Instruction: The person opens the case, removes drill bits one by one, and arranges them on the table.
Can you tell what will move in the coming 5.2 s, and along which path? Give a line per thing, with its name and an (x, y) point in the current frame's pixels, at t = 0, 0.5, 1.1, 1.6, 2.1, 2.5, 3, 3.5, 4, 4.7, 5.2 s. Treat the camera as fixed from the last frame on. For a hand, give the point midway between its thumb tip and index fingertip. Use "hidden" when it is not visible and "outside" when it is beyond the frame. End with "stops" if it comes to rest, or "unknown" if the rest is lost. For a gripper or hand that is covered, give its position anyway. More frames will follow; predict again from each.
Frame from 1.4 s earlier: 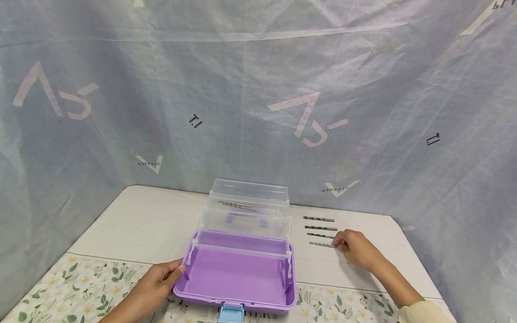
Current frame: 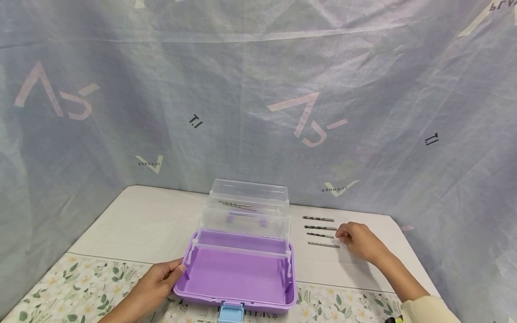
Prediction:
right hand: (340, 240) (331, 233) (319, 222) (304, 214) (290, 207) (274, 207) (258, 205) (249, 204) stops

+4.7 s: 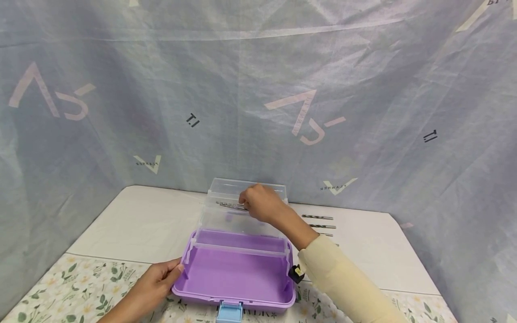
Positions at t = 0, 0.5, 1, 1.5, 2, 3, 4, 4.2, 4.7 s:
silver drill bit: (233, 205) (235, 204) (238, 198) (252, 198) (268, 199) (299, 213) (322, 244) (322, 252) (324, 252)
right hand: (250, 206) (247, 204) (253, 202) (264, 200) (280, 200) (313, 216) (334, 248) (336, 252) (337, 255)

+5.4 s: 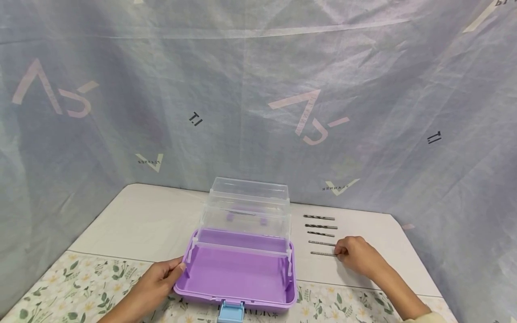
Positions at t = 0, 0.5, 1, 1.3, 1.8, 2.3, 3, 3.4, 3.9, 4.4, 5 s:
silver drill bit: (239, 211) (239, 211) (239, 211) (239, 211) (239, 211) (237, 212) (238, 212) (238, 212) (239, 212) (243, 208) (255, 204)
right hand: (338, 257) (330, 241) (299, 216) (276, 214) (252, 217) (248, 216) (249, 210) (249, 207) (250, 208) (255, 207) (269, 205)

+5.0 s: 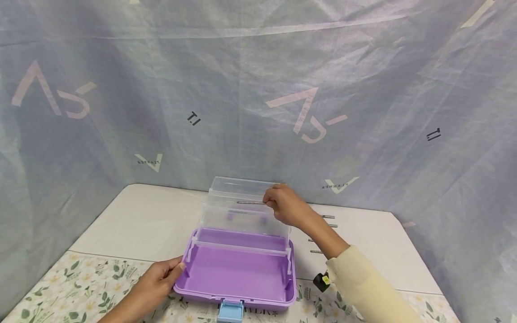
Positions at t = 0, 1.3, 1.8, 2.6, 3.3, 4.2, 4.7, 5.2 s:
silver drill bit: (254, 203) (305, 215) (322, 245) (327, 260) stops
right hand: (268, 204) (319, 220) (336, 250) (341, 263) (337, 264) (240, 243) (231, 233) (224, 240)

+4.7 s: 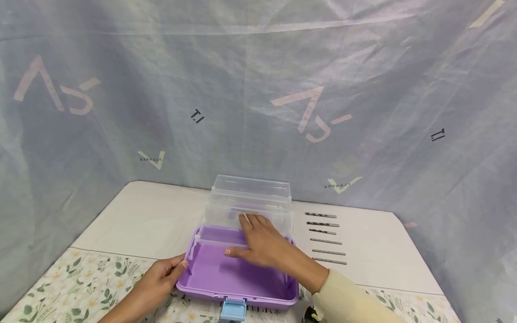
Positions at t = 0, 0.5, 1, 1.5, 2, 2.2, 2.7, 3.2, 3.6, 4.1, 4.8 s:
black twist drill bit: hidden (245, 218) (245, 219) (246, 216) (244, 230) (245, 232) (244, 234) (244, 239) (244, 236) (250, 234) (283, 229)
right hand: (233, 232) (227, 239) (228, 235) (229, 235) (237, 241) (249, 233) (252, 236) (253, 239) (254, 236) (260, 236) (293, 232)

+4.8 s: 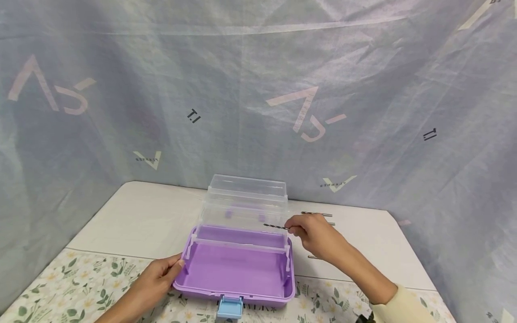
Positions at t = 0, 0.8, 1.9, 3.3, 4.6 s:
black twist drill bit: (279, 227) (312, 239) (327, 266) (325, 268) hidden
right hand: (289, 230) (321, 244) (336, 270) (341, 258) (271, 239)

